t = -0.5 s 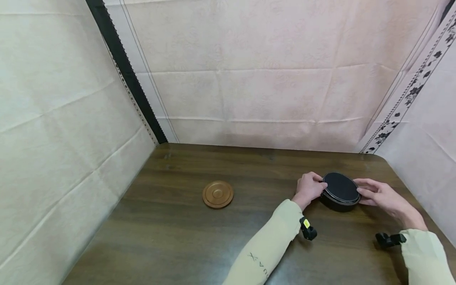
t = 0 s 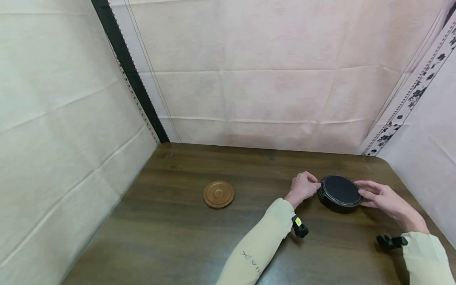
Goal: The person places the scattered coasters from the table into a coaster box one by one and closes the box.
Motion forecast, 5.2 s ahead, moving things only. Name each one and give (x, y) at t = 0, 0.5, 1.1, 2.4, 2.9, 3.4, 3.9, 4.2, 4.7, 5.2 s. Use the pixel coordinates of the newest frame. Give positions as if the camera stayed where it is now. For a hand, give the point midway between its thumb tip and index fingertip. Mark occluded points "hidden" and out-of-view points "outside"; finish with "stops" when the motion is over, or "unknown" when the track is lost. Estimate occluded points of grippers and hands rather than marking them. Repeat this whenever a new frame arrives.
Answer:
brown wooden round coaster: (219, 194) (219, 194) (219, 194) (219, 194) (219, 194) (221, 193) (223, 189) (224, 184) (241, 178) (264, 171)
left hand: (317, 185) (300, 175) (280, 174) (230, 182) (215, 185) (214, 185) (217, 178) (222, 170) (235, 163) (255, 157)

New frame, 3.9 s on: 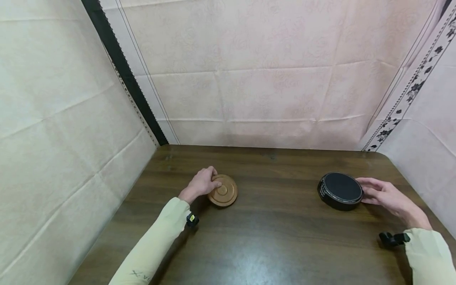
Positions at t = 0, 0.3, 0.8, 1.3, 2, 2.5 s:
brown wooden round coaster: (222, 190) (223, 185) (240, 178) (263, 170) (302, 170) (328, 173)
left hand: (217, 179) (221, 170) (234, 163) (254, 157) (288, 160) (314, 165)

